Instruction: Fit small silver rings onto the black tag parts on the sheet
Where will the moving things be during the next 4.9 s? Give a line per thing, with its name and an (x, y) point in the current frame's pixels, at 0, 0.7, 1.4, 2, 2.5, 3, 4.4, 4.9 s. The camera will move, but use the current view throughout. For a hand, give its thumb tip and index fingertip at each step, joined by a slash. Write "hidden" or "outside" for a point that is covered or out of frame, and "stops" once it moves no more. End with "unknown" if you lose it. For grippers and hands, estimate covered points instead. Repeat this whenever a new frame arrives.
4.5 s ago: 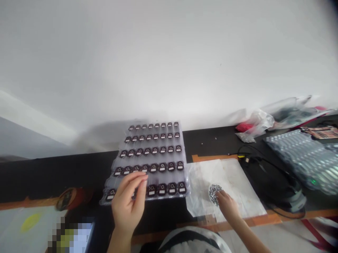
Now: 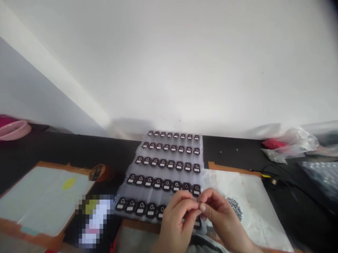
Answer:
left hand: (196, 209)/(201, 212) (189, 207)/(192, 207) (189, 216)/(189, 218) (186, 214)/(187, 217) (187, 201)/(189, 203) (191, 153)/(192, 157) (188, 140)/(188, 142) (150, 169)/(151, 168)
right hand: (200, 205)/(203, 205) (196, 205)/(195, 204) (198, 219)/(192, 220) (194, 218)/(188, 216) (196, 206)/(188, 201) (208, 183)/(204, 178) (219, 183)/(216, 183) (209, 180)/(204, 175)

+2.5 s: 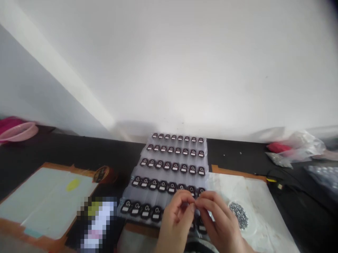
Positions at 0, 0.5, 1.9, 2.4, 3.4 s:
left hand: (194, 204)/(196, 206) (197, 155)/(198, 159) (194, 142)/(194, 145) (157, 171)/(157, 170) unknown
right hand: (204, 209)/(196, 204) (214, 185)/(211, 181) (225, 186)/(222, 186) (215, 183)/(210, 178) (212, 179)/(209, 173)

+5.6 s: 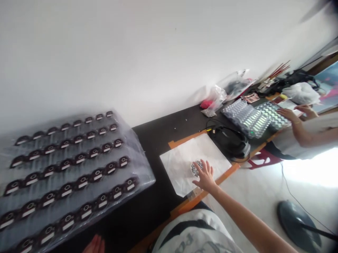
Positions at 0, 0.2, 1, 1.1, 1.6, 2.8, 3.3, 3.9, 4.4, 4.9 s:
clear plastic tray of black tags: (69, 167) (69, 167) (69, 167) (69, 167) (68, 172) (55, 172) (145, 142) (201, 156) (190, 172) (183, 173)
clear round dish of silver rings: (198, 169) (198, 167) (209, 150) stops
right hand: (195, 182)/(194, 164) (196, 179)/(193, 161) (205, 155)/(204, 141) (191, 154)/(188, 143) (121, 156)/(122, 147) (124, 147)/(124, 136) (190, 129)/(186, 121) (228, 147)/(224, 140) (211, 166)/(208, 159) (206, 166)/(203, 160)

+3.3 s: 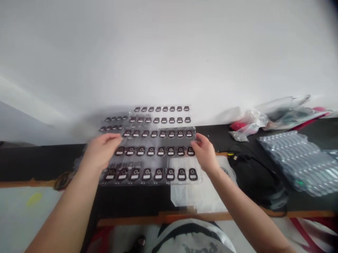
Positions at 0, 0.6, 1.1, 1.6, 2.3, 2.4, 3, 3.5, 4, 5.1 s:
clear plastic tray of black tags: (156, 139) (202, 172) (191, 185) (186, 183) stops
right hand: (192, 142)/(194, 134) (236, 177)/(235, 168) (215, 191)/(214, 182) (210, 188)/(210, 180) (217, 199)/(214, 189) (223, 207)/(219, 197) (224, 189)/(218, 182) (209, 157)/(206, 155) (207, 159)/(204, 156) (205, 159)/(203, 154)

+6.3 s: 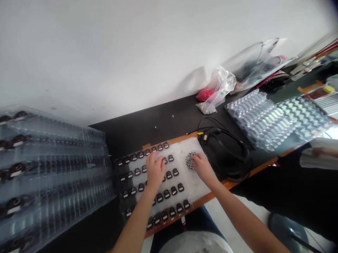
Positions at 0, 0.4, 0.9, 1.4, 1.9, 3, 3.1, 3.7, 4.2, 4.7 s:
left hand: (164, 161)/(165, 159) (172, 167)/(173, 166) (161, 173)/(161, 172) (160, 173)/(161, 170) (162, 171)/(163, 170) (159, 147)/(161, 148) stops

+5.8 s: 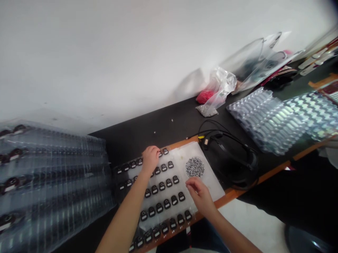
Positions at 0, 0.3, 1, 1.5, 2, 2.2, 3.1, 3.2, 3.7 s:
left hand: (159, 152)/(160, 152) (159, 151)/(160, 153) (159, 151)/(160, 153) (158, 151)/(160, 153) (158, 152)/(160, 153) (158, 151)/(160, 153) (154, 156)/(156, 155) (154, 158)/(157, 156) (160, 188)/(163, 186)
right hand: (190, 186)/(186, 186) (189, 186)/(186, 186) (187, 188)/(184, 188) (188, 190)/(184, 190) (187, 189)/(184, 190) (187, 189)/(184, 190) (196, 173)/(192, 171) (196, 172)/(192, 170) (194, 168)/(192, 169)

